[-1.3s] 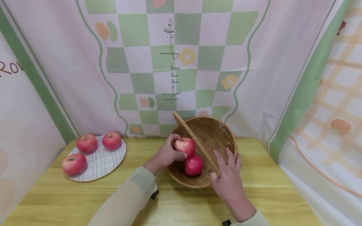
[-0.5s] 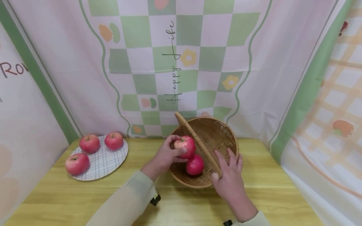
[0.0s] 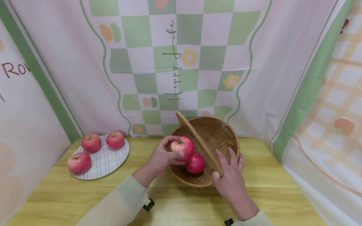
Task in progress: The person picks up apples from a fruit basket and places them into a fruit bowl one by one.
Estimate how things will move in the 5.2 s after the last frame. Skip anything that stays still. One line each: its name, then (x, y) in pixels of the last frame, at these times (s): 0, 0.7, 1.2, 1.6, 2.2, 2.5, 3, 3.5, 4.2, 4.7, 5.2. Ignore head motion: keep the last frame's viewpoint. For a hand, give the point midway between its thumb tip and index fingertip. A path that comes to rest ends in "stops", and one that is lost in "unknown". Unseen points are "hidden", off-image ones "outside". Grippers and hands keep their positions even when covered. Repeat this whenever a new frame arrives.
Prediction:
red apple: (183, 149) (142, 158) (119, 157) (117, 154) stops
left hand: (189, 147) (150, 155) (127, 153) (125, 150) (126, 148) (126, 148) (123, 149) (121, 145) (170, 150) (194, 158) (201, 160)

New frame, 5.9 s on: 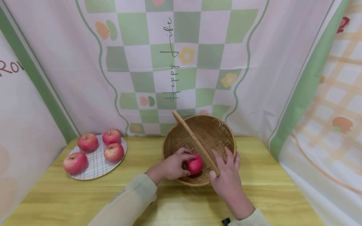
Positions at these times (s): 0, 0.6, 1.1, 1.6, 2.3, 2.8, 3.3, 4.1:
red apple: (194, 164) (196, 164) (197, 165) (194, 165) (189, 158) (183, 163) (161, 168) (101, 171)
left hand: (201, 164) (204, 163) (204, 164) (204, 164) (201, 158) (195, 162) (173, 166) (115, 166)

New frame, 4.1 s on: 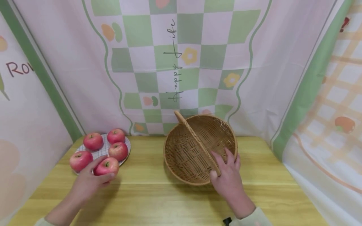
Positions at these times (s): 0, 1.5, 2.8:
wicker basket with handle: (200, 149) (201, 149) (245, 143)
left hand: (119, 164) (107, 161) (122, 162)
right hand: (221, 162) (222, 162) (267, 155)

